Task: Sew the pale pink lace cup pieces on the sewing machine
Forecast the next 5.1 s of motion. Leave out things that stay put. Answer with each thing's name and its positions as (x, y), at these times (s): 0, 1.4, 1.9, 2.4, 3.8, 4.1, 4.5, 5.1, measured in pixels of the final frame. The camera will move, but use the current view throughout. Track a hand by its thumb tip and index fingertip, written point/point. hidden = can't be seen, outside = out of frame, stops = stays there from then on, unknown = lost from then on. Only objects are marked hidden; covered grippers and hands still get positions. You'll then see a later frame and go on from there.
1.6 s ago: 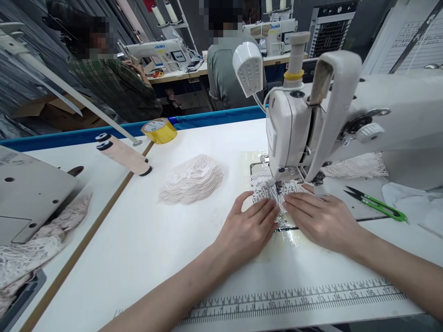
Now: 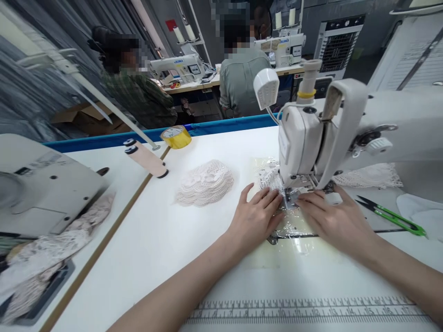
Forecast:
pale pink lace cup piece: (278, 183) (296, 239) (298, 247) (302, 256) (316, 258) (318, 249) (316, 244) (311, 232)
left hand: (285, 213)/(285, 197) (281, 219)/(285, 218) (284, 226)/(287, 229) (284, 226)/(287, 235) (287, 224)/(290, 225) (293, 236)/(299, 230) (294, 233)/(300, 221) (293, 229)/(299, 211)
right hand: (311, 207)/(299, 200) (298, 221)/(289, 207) (298, 224)/(294, 222) (302, 231)/(293, 223) (299, 217)/(295, 222) (297, 209)/(295, 210) (303, 212)/(296, 203) (301, 205)/(296, 196)

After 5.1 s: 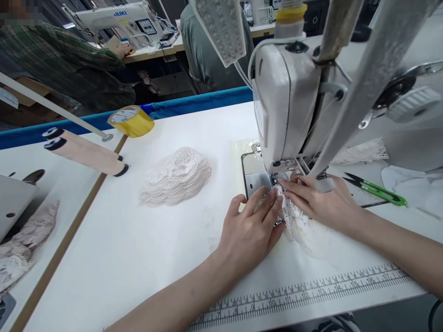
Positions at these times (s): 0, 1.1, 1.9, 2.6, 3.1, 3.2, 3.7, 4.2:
right hand: (288, 192)/(281, 182) (296, 196)/(279, 192) (290, 192)/(286, 187) (291, 191)/(293, 192) (293, 193)/(277, 184) (291, 194)/(274, 185) (295, 195)/(280, 188) (287, 194)/(274, 189)

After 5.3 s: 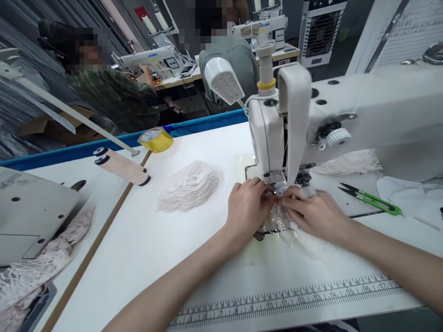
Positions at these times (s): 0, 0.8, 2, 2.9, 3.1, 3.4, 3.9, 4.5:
pale pink lace cup piece: (289, 223) (290, 220) (290, 213) (288, 212) (289, 212) stops
left hand: (272, 194)/(270, 192) (256, 196)/(254, 200) (285, 224)/(281, 205) (284, 228)/(283, 208) (285, 227)/(282, 207) (285, 224)/(281, 204) stops
right hand: (290, 204)/(282, 204) (292, 202)/(279, 201) (289, 199)/(286, 195) (294, 201)/(282, 196) (295, 200)/(281, 195) stops

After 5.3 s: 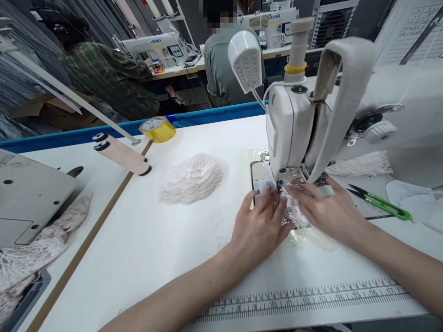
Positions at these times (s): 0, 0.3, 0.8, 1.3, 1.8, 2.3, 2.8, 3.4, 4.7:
pale pink lace cup piece: (294, 205) (295, 203) (293, 193) (294, 195) (297, 203) (293, 201) (293, 200) (292, 200) (291, 196)
left hand: (293, 220)/(286, 199) (291, 217)/(286, 197) (281, 206)/(286, 198) (278, 190)/(283, 201) (281, 213)/(287, 209) (286, 225)/(285, 208) (286, 217)/(283, 202) (286, 220)/(284, 207) (281, 209)/(283, 199)
right hand: (303, 198)/(288, 186) (302, 198)/(293, 193) (301, 201)/(295, 198) (305, 195)/(294, 192) (308, 209)/(291, 208) (309, 210)/(291, 210) (307, 202)/(290, 202) (298, 212)/(286, 201) (292, 202)/(285, 187)

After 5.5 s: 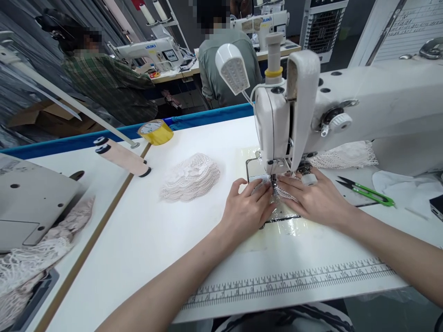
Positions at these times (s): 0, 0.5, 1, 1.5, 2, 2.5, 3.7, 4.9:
pale pink lace cup piece: (284, 189) (285, 198) (289, 197) (269, 192) (259, 184) (264, 188) (271, 190) (273, 189)
left hand: (275, 200)/(276, 191) (263, 194)/(253, 197) (285, 223)/(287, 201) (270, 205)/(263, 196) (280, 212)/(280, 197) (281, 216)/(279, 197) (275, 197)/(276, 187) (272, 186)/(273, 189)
right hand: (284, 195)/(279, 180) (313, 181)/(287, 182) unknown

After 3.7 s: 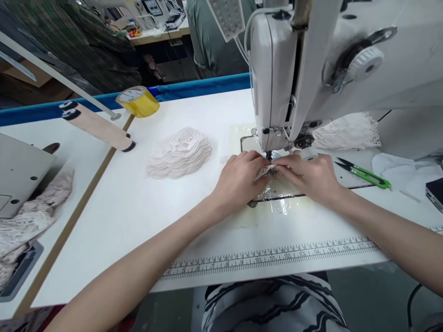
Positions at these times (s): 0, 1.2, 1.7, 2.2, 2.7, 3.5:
pale pink lace cup piece: (265, 171) (267, 169) (262, 166) (252, 167) stops
left hand: (269, 177)/(271, 167) (266, 166)/(268, 170) (269, 182)/(274, 176) (265, 189)/(274, 179) (266, 184)/(274, 174) (266, 188)/(273, 178)
right hand: (280, 165)/(275, 165) (278, 163)/(275, 165) (281, 177)/(278, 182) (285, 183)/(277, 183) (280, 182)/(275, 179) (288, 177)/(274, 173)

